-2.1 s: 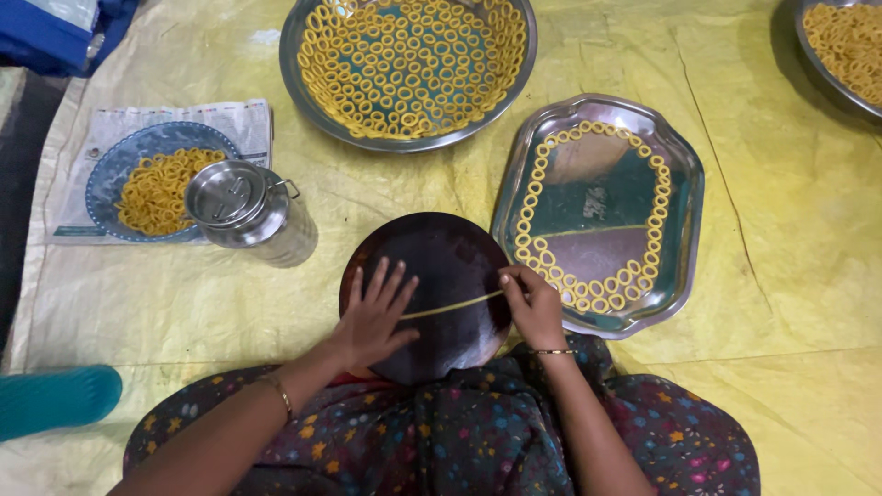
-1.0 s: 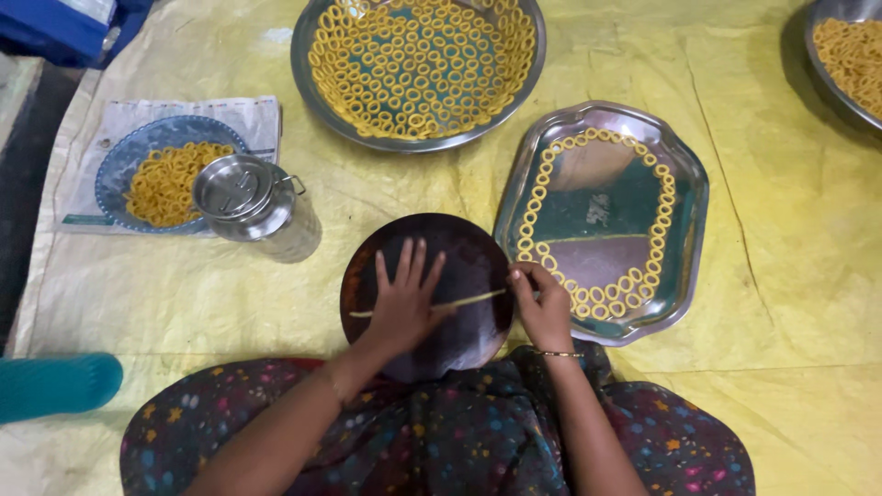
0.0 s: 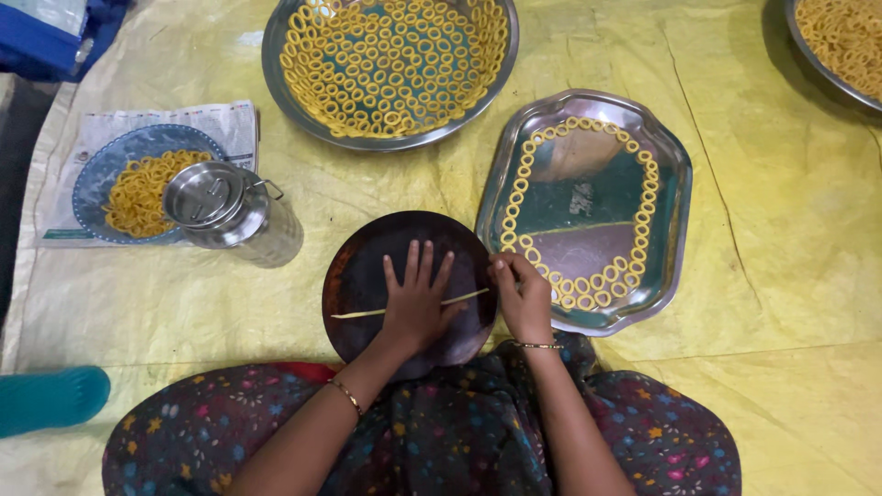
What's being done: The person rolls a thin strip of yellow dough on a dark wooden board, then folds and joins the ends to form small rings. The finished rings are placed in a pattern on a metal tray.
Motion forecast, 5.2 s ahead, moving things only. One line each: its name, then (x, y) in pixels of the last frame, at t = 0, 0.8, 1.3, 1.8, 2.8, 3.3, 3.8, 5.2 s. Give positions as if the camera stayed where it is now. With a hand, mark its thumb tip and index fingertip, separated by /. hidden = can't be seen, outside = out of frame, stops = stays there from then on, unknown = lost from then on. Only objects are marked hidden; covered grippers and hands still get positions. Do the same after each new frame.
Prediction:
thin yellow dough strip: (411, 307) (409, 303) (408, 279) (416, 301) (420, 281) (422, 318) (427, 278) (433, 294)
left hand: (465, 303)/(447, 251) (483, 312)/(472, 256) (501, 242)/(480, 194) (516, 308)/(511, 256) (485, 239)/(460, 195) (477, 342)/(468, 283) (455, 250)/(436, 202) (395, 322)/(340, 291)
right hand: (499, 261)/(494, 258) (500, 260)/(495, 257) (520, 254)/(511, 252) (518, 256)/(513, 254) (524, 254)/(516, 252) (517, 255)/(512, 254) (519, 254)/(514, 253) (510, 251)/(507, 251)

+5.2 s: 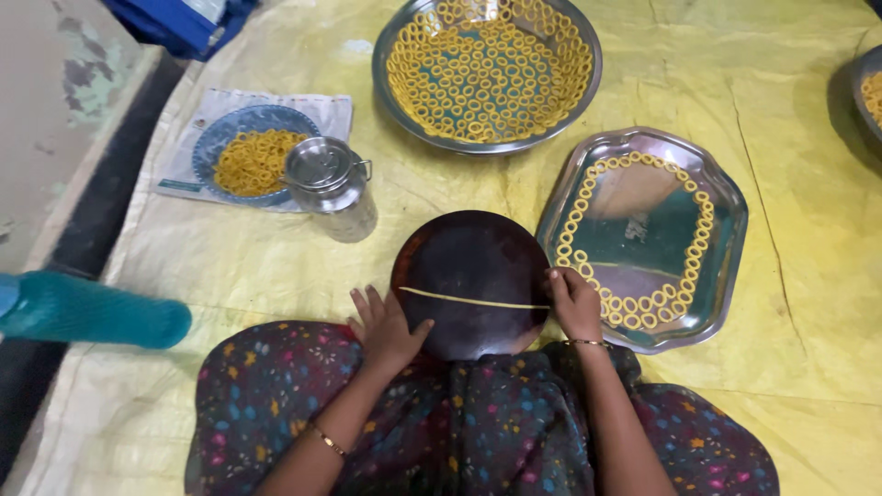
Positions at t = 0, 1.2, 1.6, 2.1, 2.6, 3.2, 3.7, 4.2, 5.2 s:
thin yellow dough strip: (473, 302) (486, 288) (486, 290) (483, 293) (478, 296) (477, 289) (470, 295) (462, 291) (466, 312)
left hand: (433, 321)/(386, 283) (426, 286)/(422, 258) (442, 303)/(422, 263) (442, 311)/(418, 267) (441, 314)/(413, 267) (483, 270)/(466, 225) (510, 316)/(497, 260) (507, 304)/(495, 250) (467, 326)/(462, 270)
right hand: (555, 272)/(550, 273) (556, 290)/(560, 289) (554, 285)/(556, 284) (551, 283)/(552, 281) (548, 282)/(549, 280) (556, 283)/(554, 281) (566, 276)/(559, 274) (572, 273)/(563, 273) (574, 272)/(565, 272)

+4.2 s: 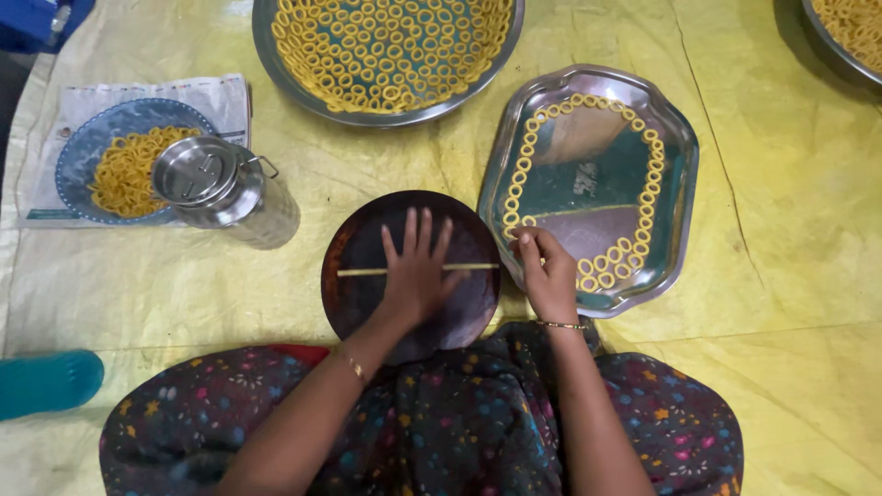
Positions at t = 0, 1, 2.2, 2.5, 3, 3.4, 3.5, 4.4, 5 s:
thin yellow dough strip: (418, 269) (424, 291) (426, 291) (418, 269) (423, 300) (421, 257) (421, 257) (420, 272) (424, 266)
left hand: (467, 274)/(446, 219) (428, 304)/(413, 247) (405, 275)/(378, 228) (417, 232)/(385, 187) (430, 305)/(411, 251) (428, 228)/(401, 182) (434, 235)/(410, 187) (460, 253)/(435, 200) (466, 238)/(440, 189)
right hand: (525, 235)/(518, 234) (527, 233)/(519, 233) (509, 246)/(507, 241) (509, 246)/(510, 241) (507, 247)/(506, 241) (513, 244)/(514, 238) (514, 244)/(514, 237) (510, 246)/(511, 240) (508, 247)/(508, 239)

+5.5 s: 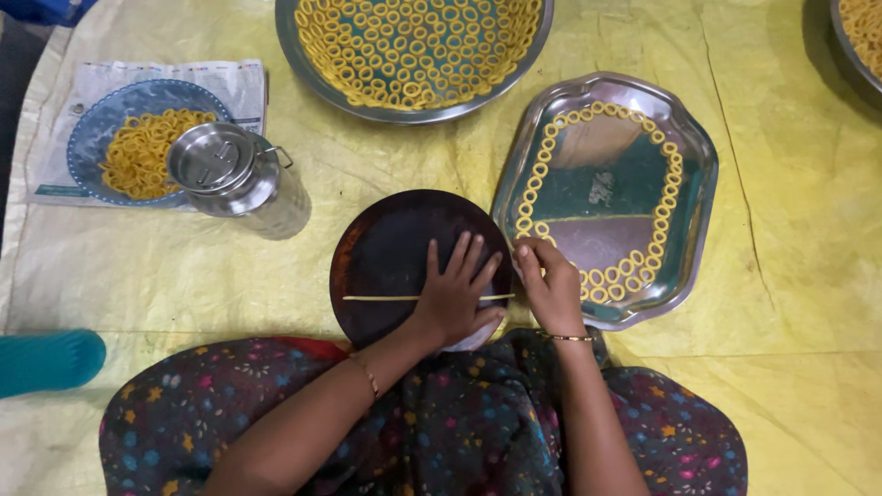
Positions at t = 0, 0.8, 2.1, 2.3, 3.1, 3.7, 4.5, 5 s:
thin yellow dough strip: (427, 298) (427, 276) (436, 274) (436, 275) (412, 284) (417, 283) (405, 285) (407, 284)
left hand: (502, 313)/(493, 255) (535, 251)/(518, 198) (479, 272)/(476, 268) (480, 271)/(472, 272) (481, 272)/(481, 266) (490, 281)/(487, 272) (476, 274)/(484, 280) (482, 285)/(480, 287)
right hand: (525, 247)/(521, 244) (569, 239)/(554, 230) (523, 266)/(523, 258) (526, 267)/(526, 261) (493, 282)/(495, 259) (503, 274)/(510, 252) (492, 281)/(488, 264) (484, 288)/(484, 280)

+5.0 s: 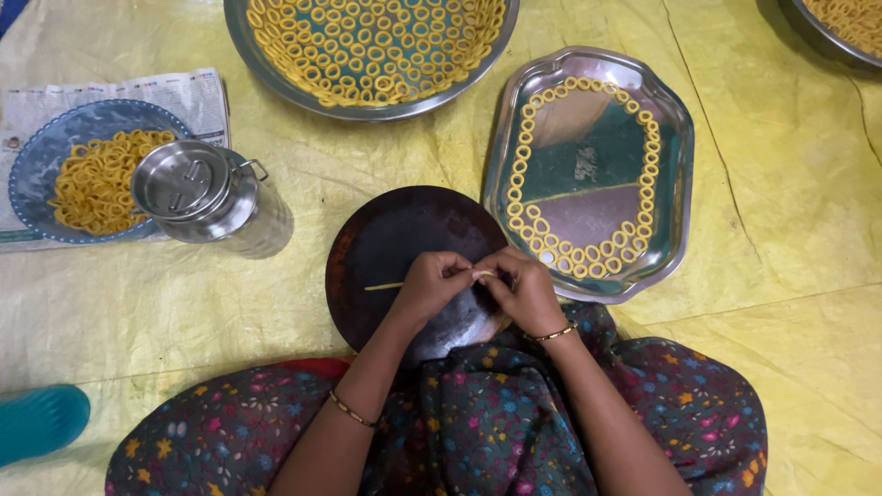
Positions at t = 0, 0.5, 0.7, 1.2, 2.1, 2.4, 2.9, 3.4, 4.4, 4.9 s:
thin yellow dough strip: (401, 284) (401, 284) (406, 283) (407, 282) (406, 281) (408, 282) (429, 278) stops
small yellow dough ring: (481, 274) (494, 263) (493, 266) (485, 270) (481, 269) (483, 261) (464, 252) (460, 248) (448, 255) hidden
left hand: (476, 274)/(475, 276) (471, 274)/(462, 256) (477, 260)/(474, 245) (480, 262)/(476, 257) (476, 266)/(475, 254) (476, 261)/(474, 253) (463, 254)/(469, 249) (455, 245)/(464, 246) (438, 249)/(445, 254) (510, 222)/(497, 222)
right hand: (480, 277)/(479, 269) (493, 267)/(493, 253) (498, 266)/(501, 237) (494, 269)/(492, 242) (492, 272)/(489, 247) (496, 262)/(497, 241) (498, 256)/(499, 238) (493, 261)/(494, 246) (509, 238)/(512, 232) (599, 213)/(595, 207)

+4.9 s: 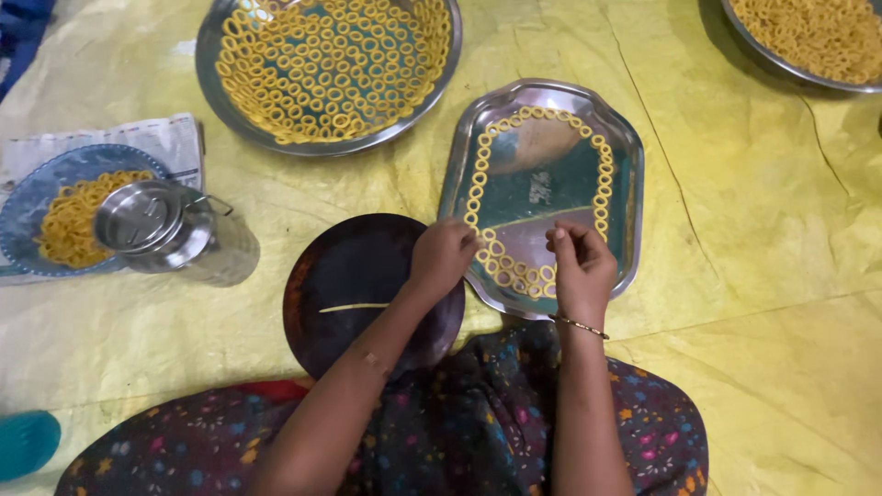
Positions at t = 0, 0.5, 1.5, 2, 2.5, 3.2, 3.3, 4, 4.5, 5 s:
thin yellow dough strip: (361, 306) (361, 306) (361, 306) (386, 305) (368, 312) (382, 303) (392, 299) (385, 282) (380, 294) (383, 304)
left hand: (480, 245)/(468, 246) (482, 224)/(483, 220) (475, 229)/(479, 228) (362, 316)/(360, 312) (359, 299)/(350, 276) (390, 287)/(384, 273) (409, 284)/(405, 267) (421, 286)/(413, 283) (421, 284)/(422, 280) (430, 293)/(432, 288)
right hand: (560, 234)/(557, 228) (572, 237)/(567, 231) (563, 235)/(559, 230) (472, 259)/(473, 251) (453, 277)/(453, 268) (459, 271)/(460, 259) (459, 271)/(459, 258) (450, 282)/(448, 268) (437, 292)/(437, 274) (441, 285)/(447, 256)

